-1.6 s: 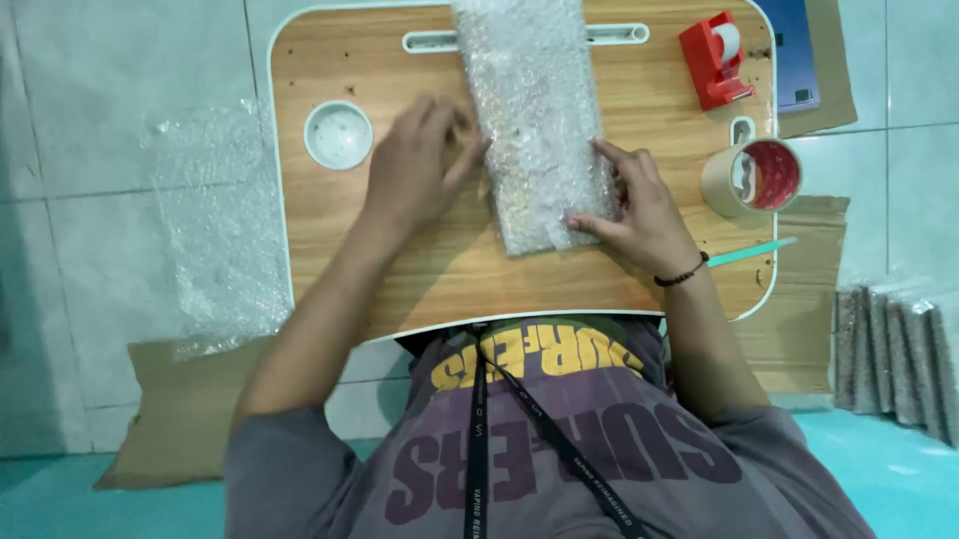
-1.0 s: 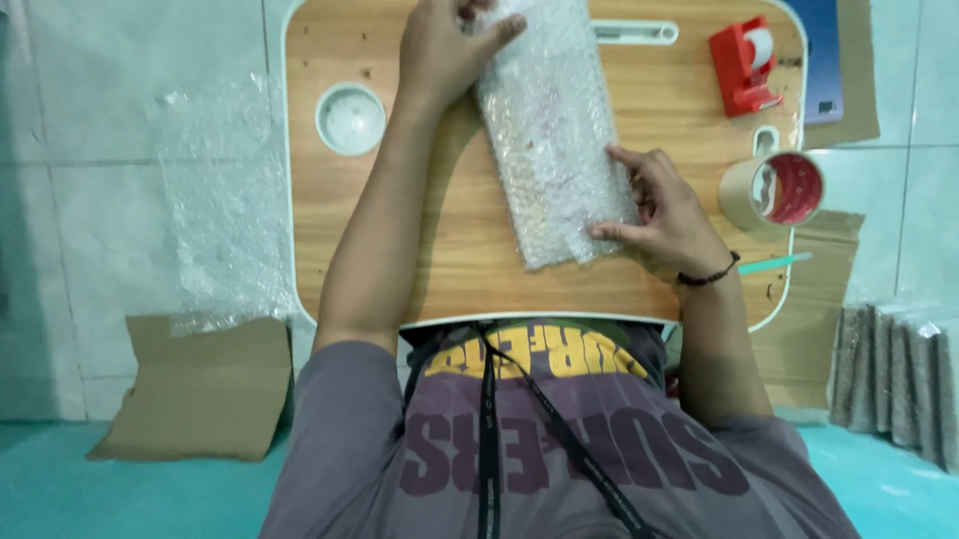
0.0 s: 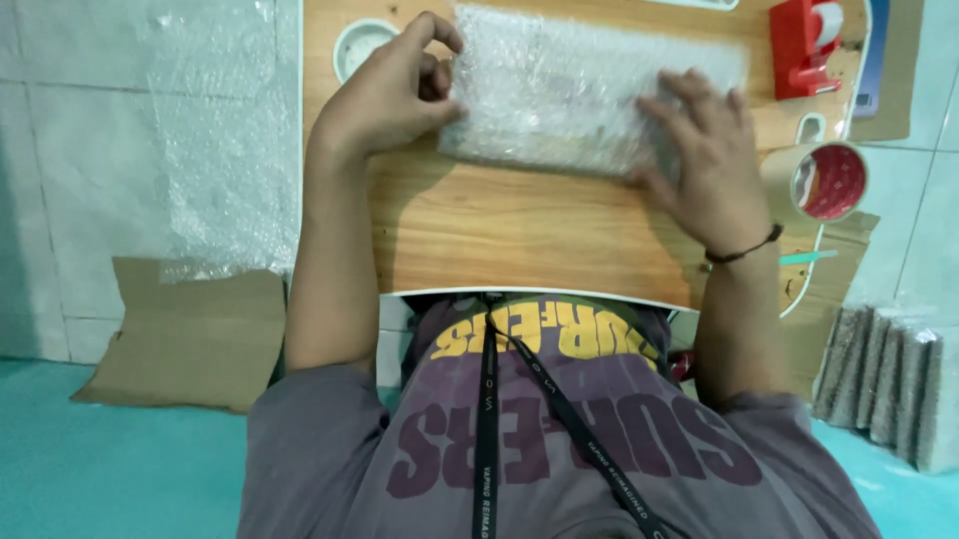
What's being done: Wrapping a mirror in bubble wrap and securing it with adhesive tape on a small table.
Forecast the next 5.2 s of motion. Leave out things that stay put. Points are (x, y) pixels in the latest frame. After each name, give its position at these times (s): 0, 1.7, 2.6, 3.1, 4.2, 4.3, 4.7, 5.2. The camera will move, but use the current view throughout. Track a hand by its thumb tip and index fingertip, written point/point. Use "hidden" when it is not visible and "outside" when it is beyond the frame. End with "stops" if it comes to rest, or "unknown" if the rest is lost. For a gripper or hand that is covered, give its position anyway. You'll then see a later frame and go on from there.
bubble-wrapped mirror: (593, 96) (643, 146) (585, 173) stops
red tape dispenser: (805, 48) (752, 28) (583, 78) (580, 79) (571, 67) (570, 65) (562, 65) (702, 39)
left hand: (457, 114)/(458, 53) (527, 169)/(539, 74) (558, 102)/(555, 57) (552, 101)/(553, 61) (542, 94)/(547, 48) (542, 93)/(547, 47) (540, 86)/(547, 30) (551, 43)/(534, 26)
right hand: (634, 171)/(641, 99) (723, 48)/(766, 10) (607, 39)/(631, 49) (624, 70)/(629, 70) (643, 79)/(651, 80) (640, 78)/(654, 75) (645, 75)/(645, 23) (729, 79)/(763, 28)

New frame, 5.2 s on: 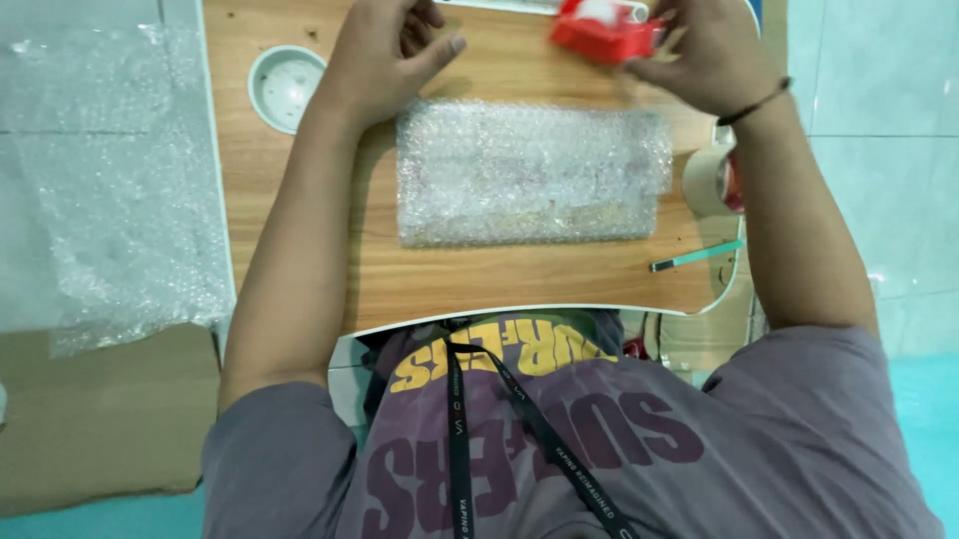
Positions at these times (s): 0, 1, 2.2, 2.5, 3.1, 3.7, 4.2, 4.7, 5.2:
bubble-wrapped mirror: (532, 172) (532, 172) (532, 172) (532, 172) (532, 172) (510, 160) stops
red tape dispenser: (605, 31) (711, 59) stops
left hand: (461, 41)/(441, 24) (471, 60)/(480, 80) (418, 178)/(415, 150) (428, 209)/(445, 199) (457, 244)/(446, 232) (399, 247)/(416, 243) (411, 230)/(425, 225) (414, 234)/(425, 231) (411, 236)/(422, 238)
right hand: (632, 70)/(655, 20) (518, 233)/(511, 184) (508, 207)/(503, 183) (466, 214)/(476, 153) (468, 211)/(481, 173) (448, 205)/(433, 184) (438, 215)/(433, 204) (435, 219)/(416, 190) (427, 229)/(407, 184)

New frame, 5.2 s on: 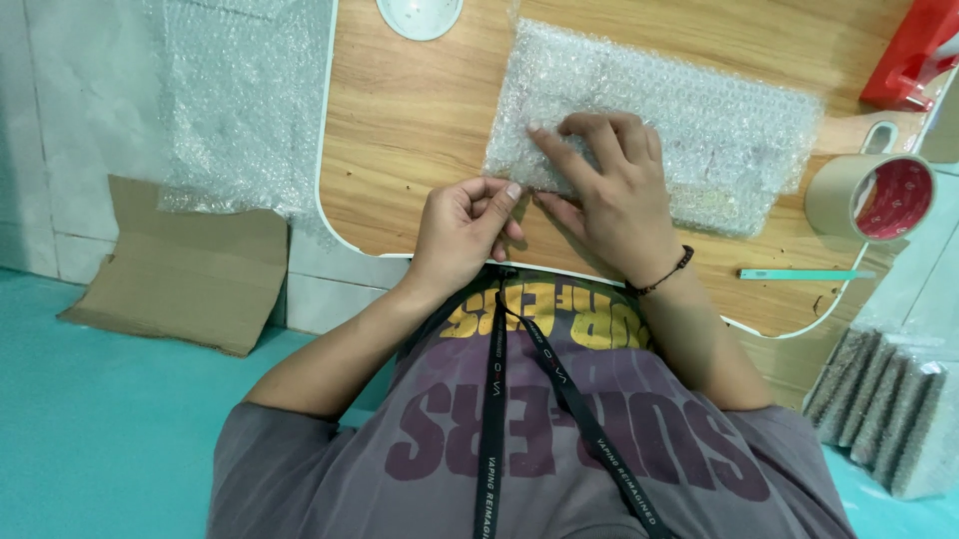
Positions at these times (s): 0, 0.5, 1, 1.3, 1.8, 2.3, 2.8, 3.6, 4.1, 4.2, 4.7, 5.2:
bubble-wrapped mirror: (653, 127) (655, 125) (651, 126) (654, 121) (688, 122) (672, 128) (667, 69) (650, 62) (636, 41) (637, 44) (671, 41) (718, 32)
left hand: (514, 187)/(522, 193) (515, 184)/(522, 190) (520, 175)/(523, 184) (524, 166)/(523, 192) (572, 175)/(532, 94) (545, 158)/(536, 73) (484, 12)/outside (511, 97)/(489, 20) outside (601, 80)/outside (599, 173)/(662, 90) (708, 210)/(744, 136)
right hand: (533, 184)/(527, 132) (528, 180)/(532, 124) (536, 175)/(540, 126) (542, 165)/(540, 123) (592, 173)/(596, 125) (550, 180)/(574, 154) (725, 182)/(769, 143) (718, 178)/(773, 122) (701, 187)/(737, 183) (708, 173)/(762, 138) (673, 189)/(700, 151) (798, 230)/outside

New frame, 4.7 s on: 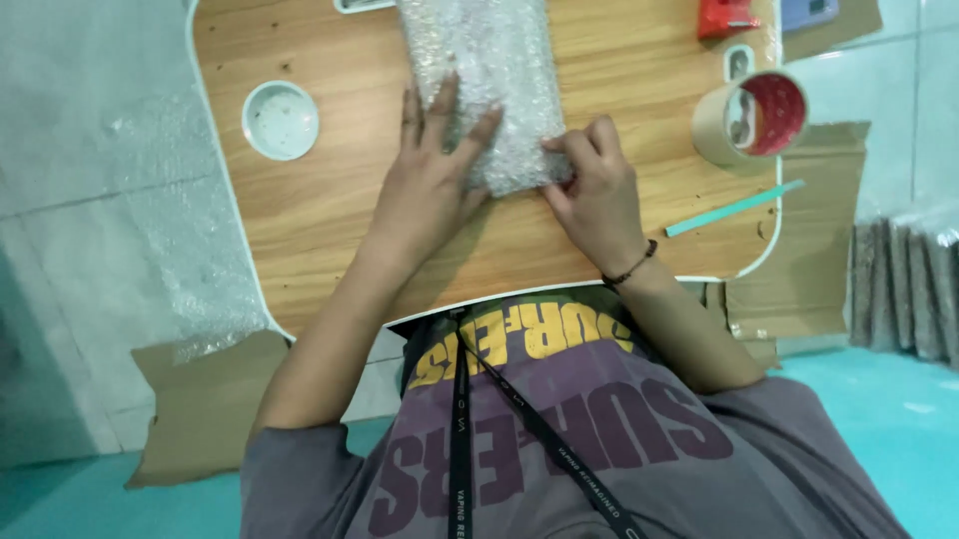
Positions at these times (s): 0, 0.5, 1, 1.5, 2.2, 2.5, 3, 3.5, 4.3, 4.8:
bubble-wrapped mirror: (482, 67) (495, 53) (473, 91) stops
roll of clear packing tape: (749, 118) (749, 118) (697, 143) (551, 158) (603, 214) (621, 209) (640, 179) (626, 167) (631, 169) (602, 178)
left hand: (490, 194)/(499, 108) (575, 196)/(569, 122) (658, 143)/(663, 118) (503, 122)/(491, 137) (467, 211)/(462, 231) (433, 206)/(429, 227) (410, 189)/(418, 199) (398, 180)/(401, 199) (408, 185)/(408, 191) (406, 177)/(401, 188)
right hand: (550, 184)/(550, 146) (690, 171)/(806, 64) (672, 194)/(766, 85) (547, 185)/(573, 164) (600, 239)/(564, 172) (595, 223)/(586, 168) (622, 184)/(608, 141) (592, 148)/(602, 138) (587, 145)/(610, 138) (558, 147)/(598, 140)

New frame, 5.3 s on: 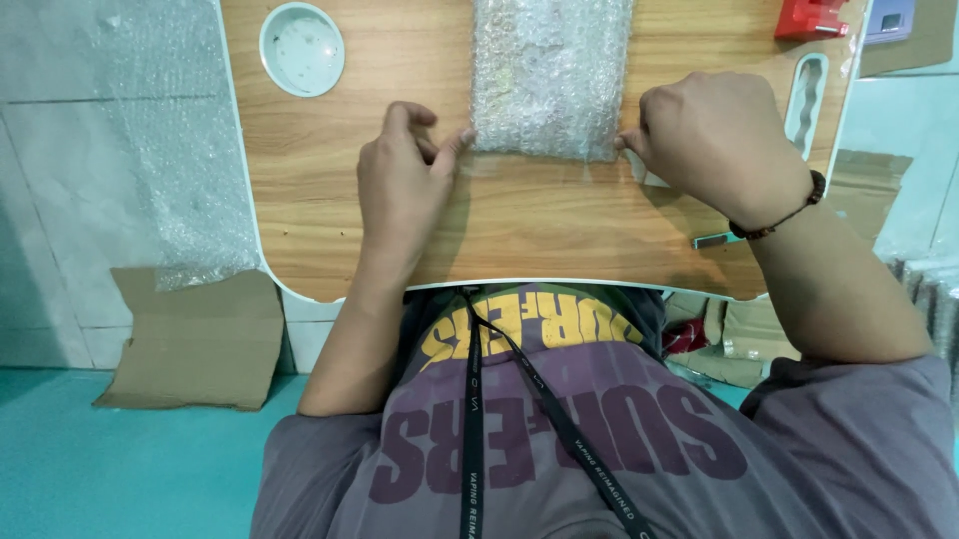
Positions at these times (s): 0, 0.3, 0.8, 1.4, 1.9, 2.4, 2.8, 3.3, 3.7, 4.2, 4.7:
roll of clear packing tape: (664, 169) (673, 170) (687, 162) (703, 169) (664, 180) (662, 195) (673, 200) (676, 202) (688, 199) (688, 196) (679, 196)
teal utility knife: (719, 240) (719, 240) (719, 240) (719, 240) (719, 240) (719, 240) (719, 240) (751, 237) (723, 216) (562, 104) (526, 115)
left hand: (460, 133)/(432, 126) (433, 106)/(422, 107) (598, 129)/(629, 67) (606, 129)/(629, 58) (576, 126)/(612, 69) (582, 130)/(617, 63) (635, 201)/(658, 129) (642, 214)/(666, 150) (676, 249)/(682, 154) (507, 181)/(520, 152) (473, 173)/(483, 173)
right hand: (626, 127)/(677, 132) (638, 124)/(675, 127) (669, 140)/(665, 112) (672, 150)/(672, 110) (656, 166)/(631, 121) (643, 185)/(626, 138) (686, 186)/(674, 132) (745, 255)/(745, 230) (750, 222)/(741, 200) (717, 186)/(759, 156) (659, 190)/(605, 90)

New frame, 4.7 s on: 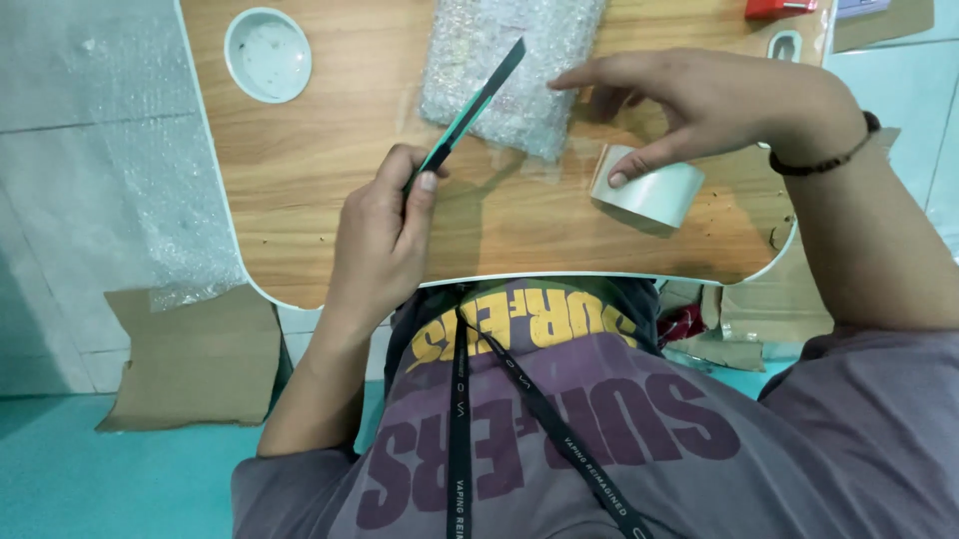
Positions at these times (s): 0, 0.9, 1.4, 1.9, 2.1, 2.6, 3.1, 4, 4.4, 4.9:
roll of clear packing tape: (647, 186) (646, 199) (643, 198) (643, 201) (644, 198) (639, 203) (635, 201) (641, 205) (640, 207) (679, 189)
teal utility knife: (465, 117) (565, 176) (571, 167) (572, 168) (573, 167) (579, 163) (584, 161) (591, 159) (585, 194) (523, 231)
left hand: (432, 178)/(444, 177) (527, 233)/(540, 173) (540, 216)/(539, 172) (542, 215)/(541, 172) (543, 214)/(542, 170) (550, 204)/(546, 175) (558, 212)/(552, 209) (572, 203)/(564, 201) (565, 234)/(558, 228) (473, 257)/(488, 224)
right hand: (627, 182)/(565, 84) (614, 182)/(547, 135) (610, 172)/(550, 135) (605, 163)/(558, 133) (604, 162)/(562, 127) (613, 140)/(591, 80) (617, 137)/(592, 82) (621, 138)/(601, 89) (626, 138)/(604, 86) (667, 176)/(684, 80)

